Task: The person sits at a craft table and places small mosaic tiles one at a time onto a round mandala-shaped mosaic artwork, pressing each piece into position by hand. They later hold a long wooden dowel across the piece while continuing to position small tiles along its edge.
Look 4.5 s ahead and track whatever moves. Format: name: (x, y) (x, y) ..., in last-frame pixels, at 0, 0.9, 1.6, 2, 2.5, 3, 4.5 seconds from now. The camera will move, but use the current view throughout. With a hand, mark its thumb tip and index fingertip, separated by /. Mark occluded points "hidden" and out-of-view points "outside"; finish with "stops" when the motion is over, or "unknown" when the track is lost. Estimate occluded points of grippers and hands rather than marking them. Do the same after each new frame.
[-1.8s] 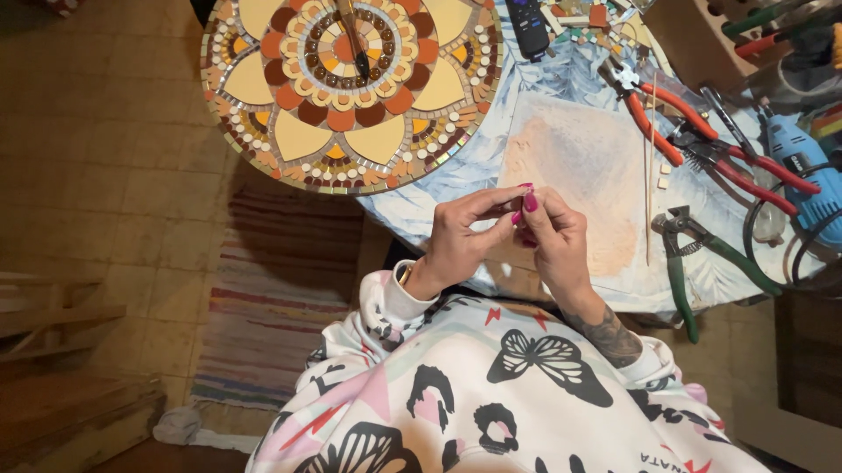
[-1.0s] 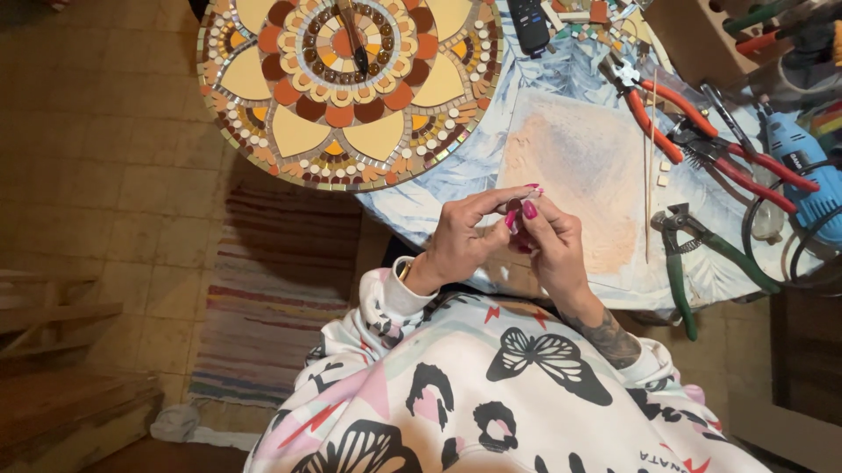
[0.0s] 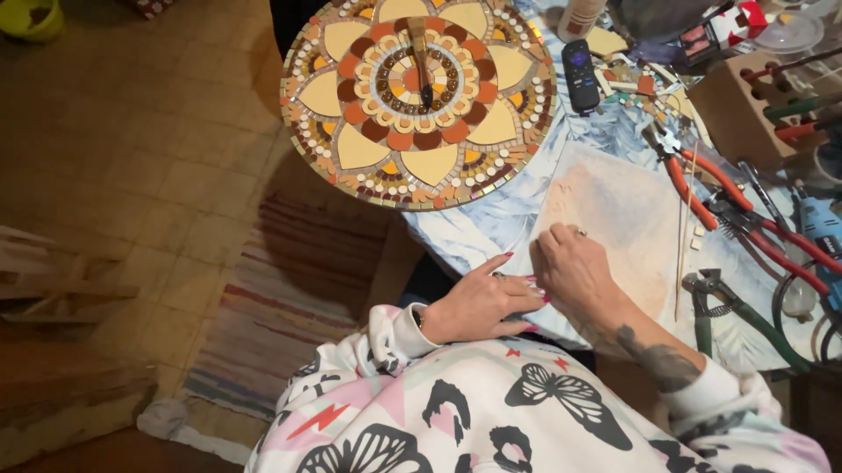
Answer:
left hand: (524, 328)/(537, 304) (524, 333)/(537, 303) (550, 270)/(552, 251) (546, 266)/(553, 245) (542, 260)/(552, 244) (548, 275)/(547, 243) (529, 341)/(537, 307)
right hand: (536, 242)/(545, 250) (611, 313)/(593, 293) (562, 267)/(546, 255) (554, 261)/(542, 257) (564, 254)/(541, 250) (562, 260)/(549, 266) (612, 331)/(601, 312)

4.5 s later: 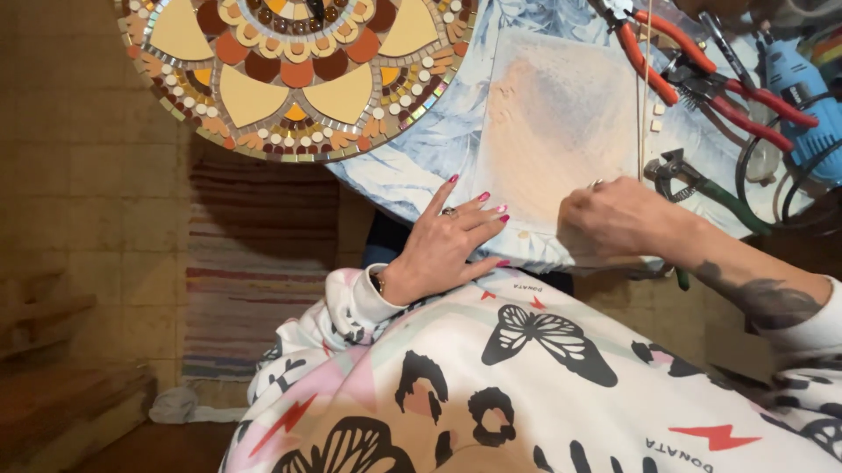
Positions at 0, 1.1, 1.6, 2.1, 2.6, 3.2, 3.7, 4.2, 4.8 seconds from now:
left hand: (494, 263)/(498, 224) (509, 207)/(515, 176) (511, 209)/(522, 174) (509, 245)/(511, 207) (508, 250)/(510, 205) (507, 253)/(512, 207) (507, 256)/(512, 207) (527, 207)/(535, 182) (528, 209)/(541, 184)
right hand: (581, 231)/(569, 212) (524, 196)/(508, 200) (526, 197)/(522, 202) (512, 184)/(522, 183) (545, 203)/(555, 205) (547, 202)/(547, 196) (585, 210)/(570, 194) (537, 196)/(524, 196) (541, 190)/(528, 185)

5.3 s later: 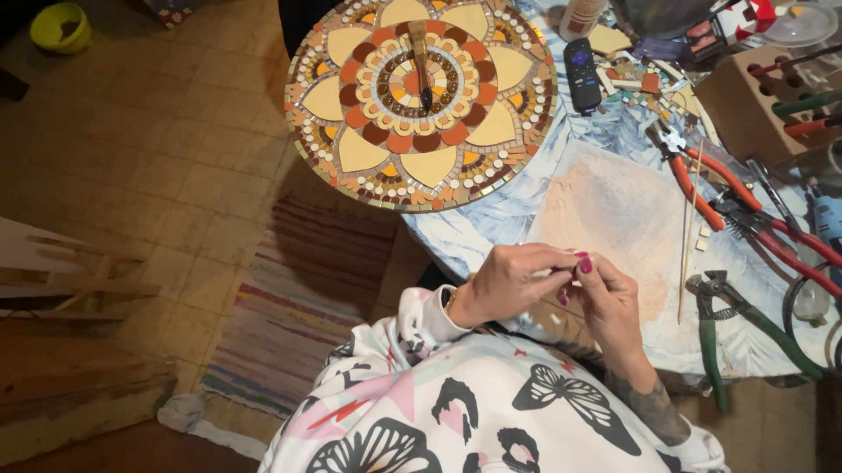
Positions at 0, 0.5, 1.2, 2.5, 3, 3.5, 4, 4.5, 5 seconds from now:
small mosaic tile: (575, 267) (518, 198) (503, 194) (544, 225) (541, 225) (533, 235) (544, 235) (547, 238) hidden
left hand: (567, 276)/(577, 257) (513, 205)/(519, 187) (497, 203)/(505, 180) (528, 242)/(542, 205) (530, 238)/(543, 207) (525, 242)/(532, 188) (519, 221)/(543, 190) (544, 256)/(554, 221) (531, 326)/(543, 294)
right hand: (586, 264)/(565, 260) (572, 258)/(545, 258) (559, 267)/(539, 266) (553, 224)/(542, 234) (549, 226)/(538, 235) (541, 233)/(536, 236) (552, 238)/(540, 248) (553, 242)/(542, 247) (579, 292)/(589, 295)

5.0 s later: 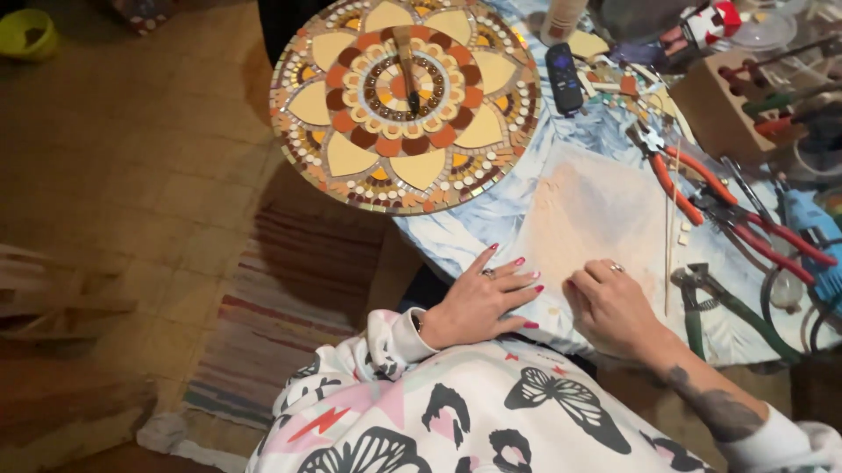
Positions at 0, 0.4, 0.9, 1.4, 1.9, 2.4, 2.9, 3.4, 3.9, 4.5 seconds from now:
small mosaic tile: hidden hidden hidden hidden (555, 273) (552, 276) (557, 253) (541, 237) stops
left hand: (522, 324)/(533, 293) (519, 325)/(529, 296) (519, 326)/(527, 296) (541, 311)/(551, 264) (550, 284)/(563, 260) (547, 286)/(564, 263) (550, 262)/(560, 240) (534, 247)/(548, 220) stops
right hand: (568, 289)/(578, 292) (536, 264)/(543, 263) (528, 242)/(537, 244) (584, 293)/(578, 282) (563, 279)/(553, 281) (561, 280)/(555, 274) (565, 248)/(551, 251) (549, 230)/(536, 243) (558, 236)/(534, 242) (553, 239)/(532, 250)

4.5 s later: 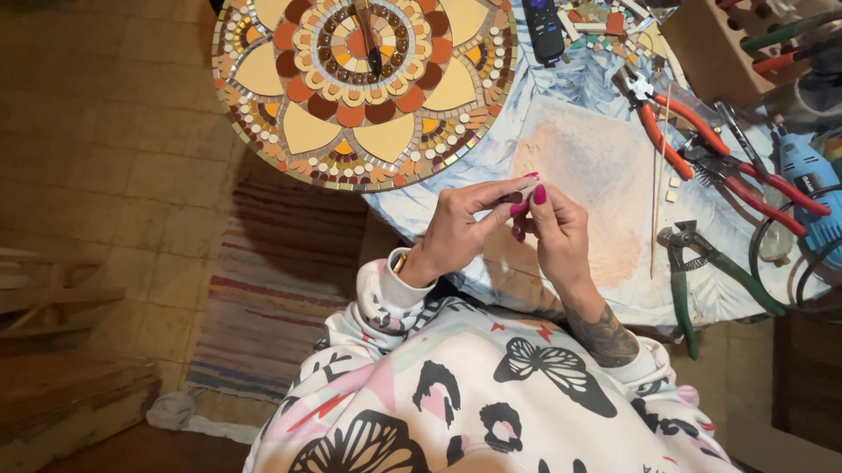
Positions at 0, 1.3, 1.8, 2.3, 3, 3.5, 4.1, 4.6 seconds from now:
small mosaic tile: (529, 193) hidden hidden hidden hidden hidden (537, 234) (535, 234)
left hand: (513, 208)/(531, 175) (507, 270)/(517, 246) (501, 286)/(515, 252) (502, 286)/(514, 252) (500, 284)/(513, 252) (512, 276)/(524, 234) (524, 258)/(545, 213) (519, 252)/(540, 214)
right hand: (541, 195)/(518, 209) (550, 220)/(550, 217) (517, 206)/(524, 206) (517, 221)/(526, 221) (511, 214)/(516, 209) (594, 253)/(584, 236) (545, 230)/(535, 233) (543, 230)/(536, 239)

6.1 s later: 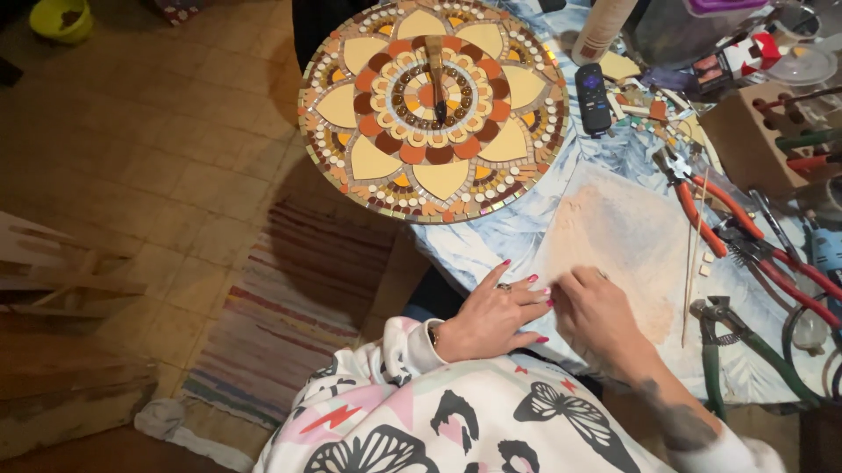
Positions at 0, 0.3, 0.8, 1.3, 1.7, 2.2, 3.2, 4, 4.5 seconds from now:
small mosaic tile: hidden hidden hidden hidden hidden (562, 294) (559, 294) (576, 268) (570, 258)
left hand: (532, 339)/(544, 308) (533, 339)/(544, 308) (534, 342)/(544, 307) (531, 341)/(544, 307) (530, 341)/(542, 308) (562, 310)/(575, 275) (558, 302)/(573, 279) (564, 273)/(577, 252) (556, 264)/(564, 246)
right hand: (559, 297)/(560, 289) (573, 311)/(580, 309) (584, 321)/(580, 309) (589, 331)/(573, 304) (566, 301)/(564, 289) (569, 297)/(558, 290) (569, 292)/(562, 288) (587, 267)/(563, 265) (579, 267)/(555, 265)

